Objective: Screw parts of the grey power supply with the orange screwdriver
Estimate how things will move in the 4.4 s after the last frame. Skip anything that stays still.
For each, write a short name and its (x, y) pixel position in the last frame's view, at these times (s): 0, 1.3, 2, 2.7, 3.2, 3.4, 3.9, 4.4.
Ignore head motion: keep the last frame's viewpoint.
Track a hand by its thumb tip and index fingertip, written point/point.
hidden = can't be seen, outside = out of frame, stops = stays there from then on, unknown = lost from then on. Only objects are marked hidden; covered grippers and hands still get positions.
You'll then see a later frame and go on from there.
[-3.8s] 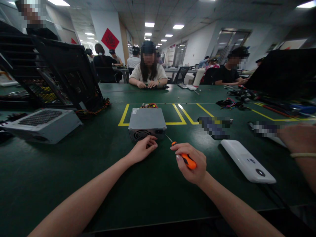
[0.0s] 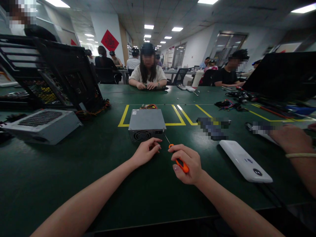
orange and black screwdriver: (177, 157) (175, 159) (176, 158) (176, 158) (177, 156) (177, 155) (176, 156) (181, 152)
left hand: (160, 146)/(162, 142) (147, 136)/(152, 128) stops
right hand: (173, 166)/(173, 162) (168, 164)/(169, 160) (170, 162)/(172, 162) (171, 161)/(173, 161) (171, 159)/(173, 160) (171, 159)/(175, 154) (171, 159)/(174, 160) (178, 153)/(181, 153)

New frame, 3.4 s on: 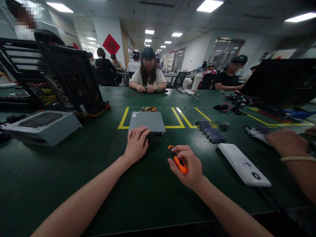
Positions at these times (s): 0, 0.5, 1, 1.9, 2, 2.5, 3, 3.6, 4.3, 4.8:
orange and black screwdriver: (176, 158) (175, 159) (180, 155) (178, 151) (178, 150) (177, 154) stops
left hand: (146, 139)/(151, 131) (146, 139)/(151, 131) (146, 139)/(150, 130) (146, 139)/(150, 131) (146, 139)/(150, 131) (146, 139)/(150, 131) (146, 139)/(151, 130) (146, 140)/(151, 130) (152, 147)/(163, 138) (152, 147)/(163, 137)
right hand: (170, 161)/(174, 157) (170, 162)/(173, 163) (177, 156)/(180, 155) (179, 158)/(180, 154) (179, 158)/(177, 154) (175, 158)/(174, 155) (177, 159)/(174, 156) (177, 159)/(176, 154) (176, 158)/(176, 155) (175, 161)/(174, 157)

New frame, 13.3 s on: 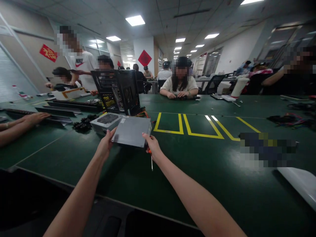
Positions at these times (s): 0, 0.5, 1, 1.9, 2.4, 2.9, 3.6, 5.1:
grey power supply: (131, 132) (152, 134) (187, 124) (197, 139) (197, 139) (194, 138) (189, 138) (187, 135)
orange and black screwdriver: (150, 151) (175, 149) (210, 150) (225, 156) (226, 157) (220, 158) (217, 161) (229, 174)
left hand: (109, 129)/(118, 128) (135, 129)/(140, 130) (170, 130)/(168, 121) (125, 174)/(127, 160) unknown
right hand: (143, 134)/(145, 137) (166, 130)/(167, 139) (204, 131)/(202, 135) (219, 137)/(219, 139) (221, 137)/(220, 138) (209, 138)/(207, 135) (208, 138)/(208, 140) (218, 174)/(229, 179)

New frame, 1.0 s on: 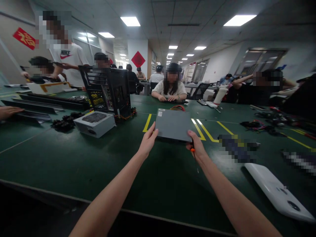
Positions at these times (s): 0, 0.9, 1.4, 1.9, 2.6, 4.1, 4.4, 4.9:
grey power supply: (173, 125) (182, 139) (182, 139) (179, 138) (175, 138) stops
orange and black screwdriver: (193, 149) (205, 154) (206, 155) (201, 156) (198, 159) (205, 168) (206, 171) (205, 169)
left hand: (158, 130)/(156, 121) (111, 173)/(114, 159) unknown
right hand: (188, 131)/(187, 136) (201, 137)/(201, 139) (202, 137)/(202, 138) (192, 138)/(191, 136) (192, 138)/(191, 140) (196, 169)/(205, 172) (197, 173)/(207, 179) (197, 169)/(202, 172)

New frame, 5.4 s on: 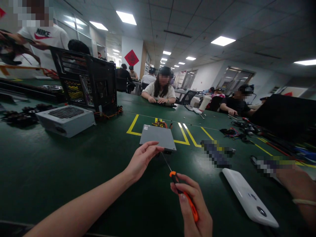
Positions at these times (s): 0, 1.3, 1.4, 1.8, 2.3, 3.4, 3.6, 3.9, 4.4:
orange and black screwdriver: (180, 189) (162, 195) (161, 197) (163, 199) (162, 199) (177, 189) (177, 188) (178, 186) (192, 184)
left hand: (155, 146)/(158, 142) (157, 148)/(159, 154) (159, 150)/(160, 156) (159, 151)/(164, 153) (161, 155)/(161, 158) (167, 166)/(168, 168) (167, 167)/(168, 168) (167, 168)/(168, 168) (160, 160)/(166, 154)
right hand: (182, 194)/(177, 185) (161, 195)/(162, 184) (160, 198)/(161, 187) (164, 198)/(162, 193) (164, 195)/(156, 193) (179, 184)/(175, 182) (179, 183)/(175, 181) (180, 183)/(178, 183) (190, 184)/(190, 178)

